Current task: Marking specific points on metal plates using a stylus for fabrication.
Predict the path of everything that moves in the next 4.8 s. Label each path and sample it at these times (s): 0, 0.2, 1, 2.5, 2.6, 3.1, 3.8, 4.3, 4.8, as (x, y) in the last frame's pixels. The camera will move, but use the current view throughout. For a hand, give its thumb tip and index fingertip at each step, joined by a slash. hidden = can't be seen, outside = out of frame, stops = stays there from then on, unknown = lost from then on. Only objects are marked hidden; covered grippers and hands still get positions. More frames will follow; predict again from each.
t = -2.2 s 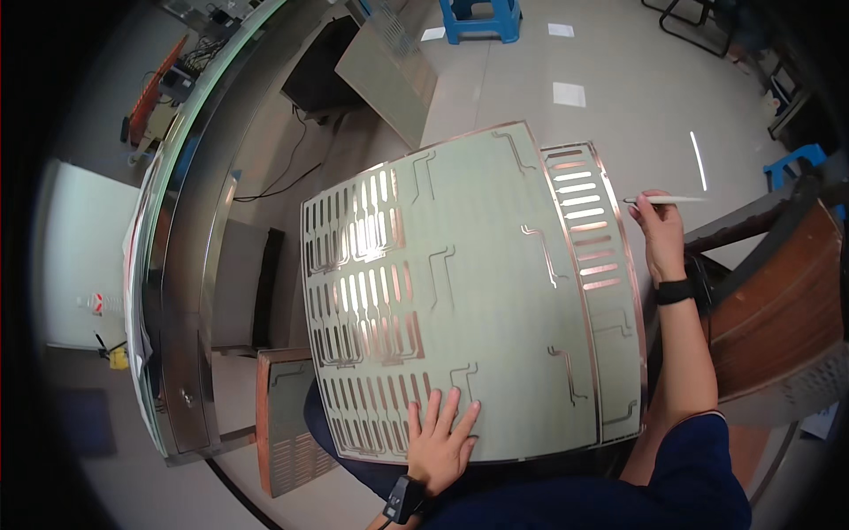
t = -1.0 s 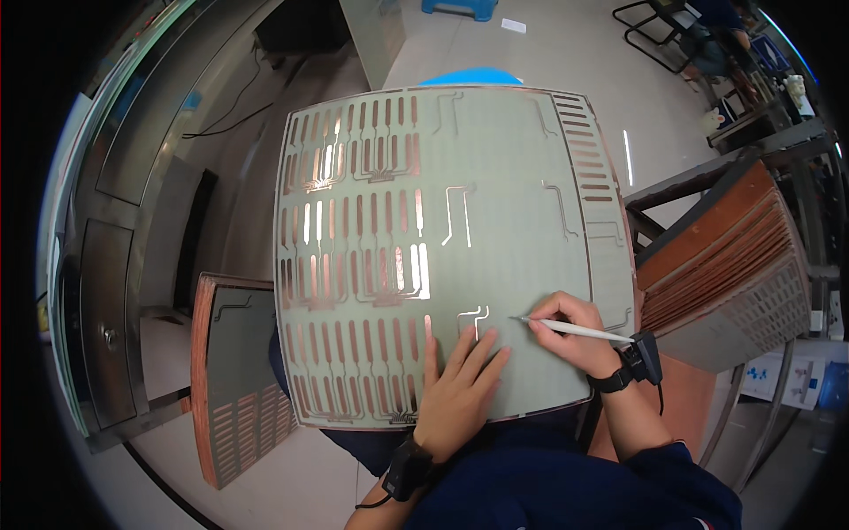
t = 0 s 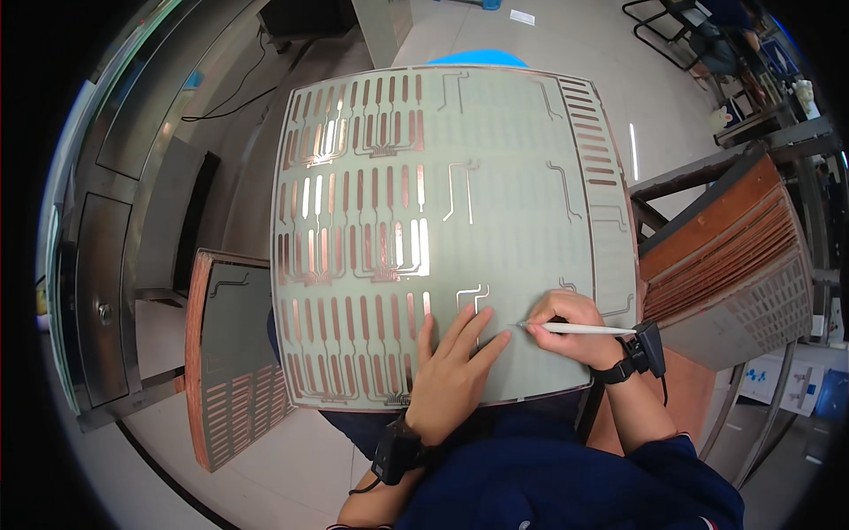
white pen-shaped stylus knife: (577, 329) (576, 326) (595, 321) (605, 353) (603, 351) (605, 359) (590, 382) (601, 366) (605, 363)
right hand: (529, 330)/(540, 326) (529, 326)/(540, 324) (555, 316)/(562, 311) (565, 356)/(572, 353) (566, 351)/(573, 349) (565, 362)/(572, 357) (558, 369)/(565, 364) (564, 362)/(570, 360) (566, 358)/(573, 357)

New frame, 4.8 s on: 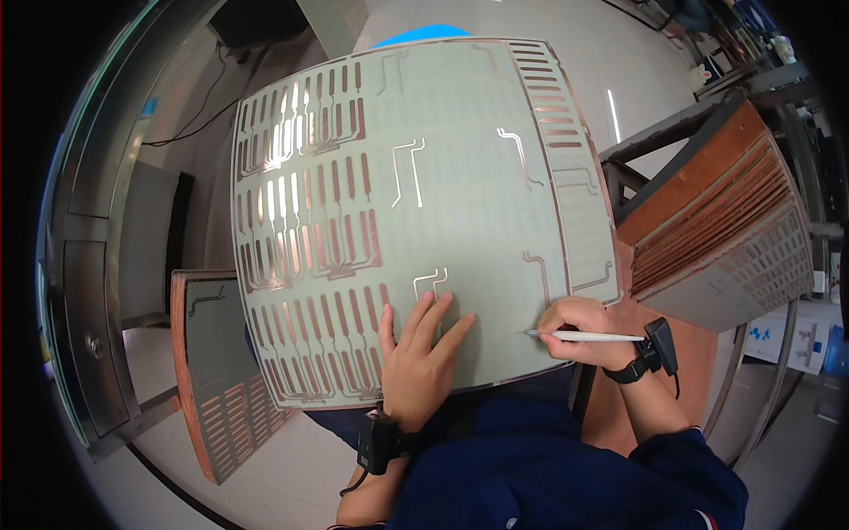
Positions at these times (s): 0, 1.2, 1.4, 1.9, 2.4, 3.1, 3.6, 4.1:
white pen-shaped stylus knife: (586, 337) (568, 260) (568, 262) (634, 233) (789, 434) (754, 465) (688, 465) (446, 400)
pale green panel with copper traces: (397, 212) (388, 216) (390, 215) (378, 181) (760, 220) (714, 391) (741, 319) (770, 294)
pale green panel with copper traces: (573, 170) (573, 170) (573, 170) (464, 194) (346, 231) (433, 192) (426, 193) (426, 193)
left hand: (443, 344)/(468, 317) (258, 343)/(247, 331) (255, 328)/(267, 338) (235, 341)/(254, 360) (248, 226)/(256, 190) (265, 291)/(263, 272) (267, 319)/(259, 301) (271, 330)/(272, 338)
right hand: (542, 335)/(550, 333) (563, 240)/(557, 214) (560, 243)/(554, 216) (602, 204)/(587, 188) (810, 380)/(810, 355) (755, 442)/(751, 441) (790, 331)/(789, 319) (425, 377)/(404, 353)

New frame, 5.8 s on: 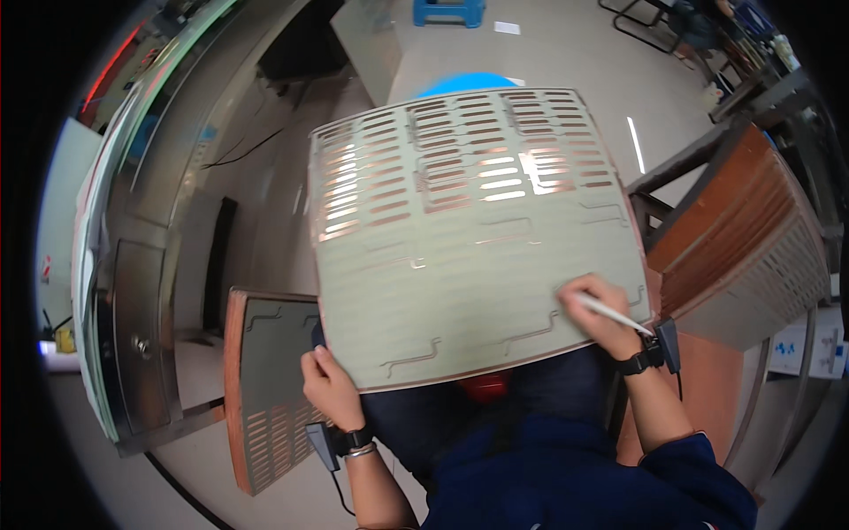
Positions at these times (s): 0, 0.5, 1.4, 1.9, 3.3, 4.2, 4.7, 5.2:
white pen-shaped stylus knife: (609, 311) (450, 448) (677, 268) (681, 276) (721, 273) (726, 264) (728, 260) (681, 251)
pale green panel with copper traces: (475, 232) (472, 228) (486, 239) (504, 279) (484, 262) (514, 226) (497, 233) (484, 240)
left hand: (318, 347)/(325, 360) (324, 344)/(333, 360) (322, 344)/(335, 364) (379, 397)/(393, 402) (285, 354)/(299, 353) (279, 334)/(289, 274) (322, 323)/(321, 286) (322, 298)/(317, 270)
right hand: (568, 293)/(566, 288) (424, 447)/(412, 443) (669, 242)/(667, 232) (664, 254)/(657, 248) (703, 227)/(685, 221) (711, 180)/(695, 153) (709, 219)/(696, 201) (662, 225)/(652, 207)

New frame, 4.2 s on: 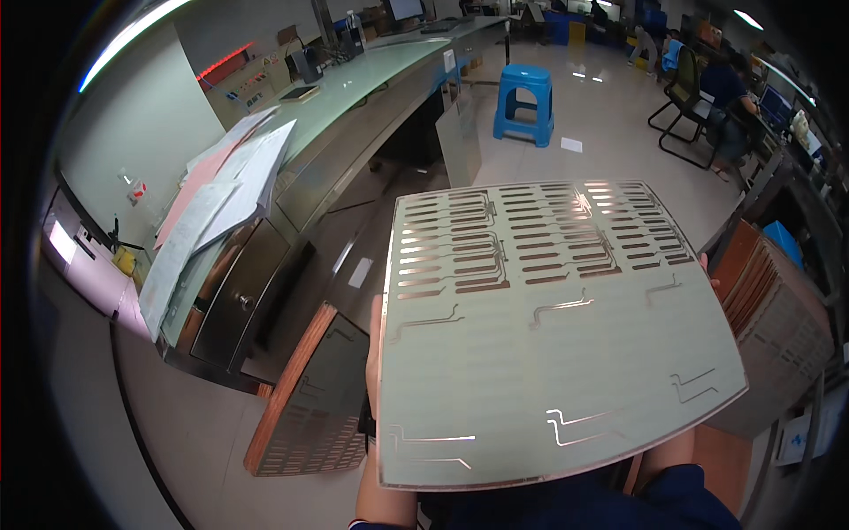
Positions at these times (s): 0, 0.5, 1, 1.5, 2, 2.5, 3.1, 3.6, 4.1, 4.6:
white pen-shaped stylus knife: (715, 339) (720, 339) (679, 335) (573, 412) (529, 428) (522, 426) (521, 428) (522, 429) (523, 427) (557, 433)
pale green panel with copper traces: (547, 307) (534, 316) (523, 321) (515, 315) (507, 314) stops
left hand: (377, 328)/(395, 295) (395, 345)/(398, 323) (394, 334)/(393, 315) (422, 369)/(426, 344) (450, 393)/(457, 366) unknown
right hand: (698, 271)/(684, 252) (703, 306)/(693, 294) (663, 315)/(657, 303) (543, 409)/(540, 398) (515, 426)/(505, 415) (510, 421)/(501, 413) (508, 419)/(502, 415) (507, 420)/(503, 414) (510, 420)/(504, 413) (543, 429)/(537, 418)

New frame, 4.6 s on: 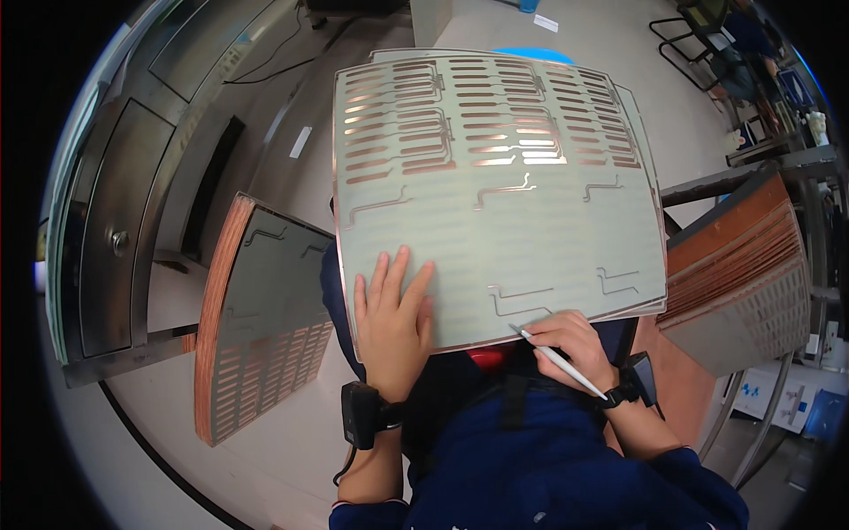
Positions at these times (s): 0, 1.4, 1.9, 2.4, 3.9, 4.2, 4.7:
white pen-shaped stylus knife: (560, 362) hidden (553, 354) (567, 342) hidden hidden hidden
left hand: (420, 300)/(429, 265) (558, 357)/(548, 382) (479, 347)/(501, 283) (466, 338)/(500, 282) (451, 303)/(469, 273) (465, 301)/(482, 267) (470, 308)/(486, 272)
right hand: (540, 351)/(537, 341) (537, 343)/(537, 338) (530, 337)/(530, 335) (545, 329)/(545, 317) (618, 442)/(615, 446) (578, 485)/(576, 480) (572, 498)/(571, 493)

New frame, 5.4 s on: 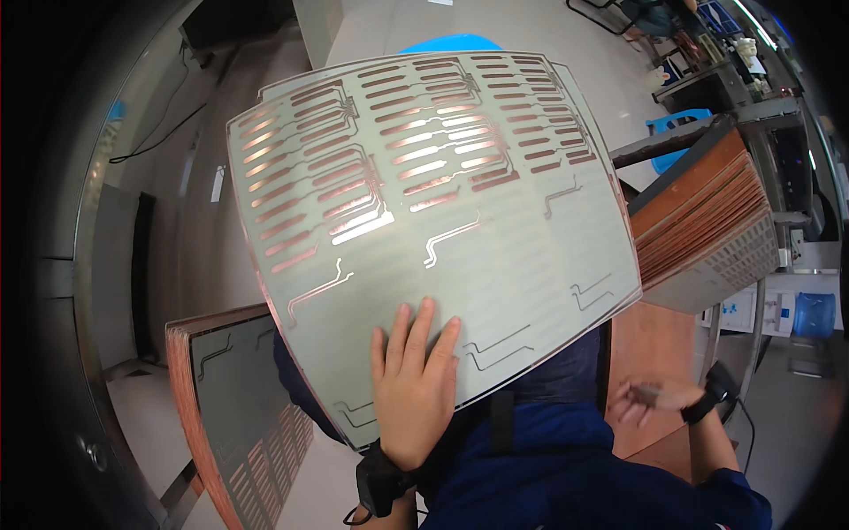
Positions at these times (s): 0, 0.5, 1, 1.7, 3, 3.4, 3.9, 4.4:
white pen-shaped stylus knife: hidden (558, 356) (548, 360) (552, 355) (537, 367) (534, 366) (558, 318) (545, 317)
left hand: (446, 362)/(454, 323) (435, 350)/(441, 310) (434, 323)/(438, 277) (438, 321)/(441, 277) (436, 319)/(444, 274) (439, 317)/(446, 273) (446, 327)/(445, 281) (443, 328)/(445, 280)
right hand: (627, 396)/(611, 398) (530, 354)/(519, 342) (519, 354)/(515, 346) (520, 347)/(519, 344) (508, 358)/(503, 355) (502, 353)/(501, 355) (529, 309)/(525, 297) (517, 309)/(513, 298)

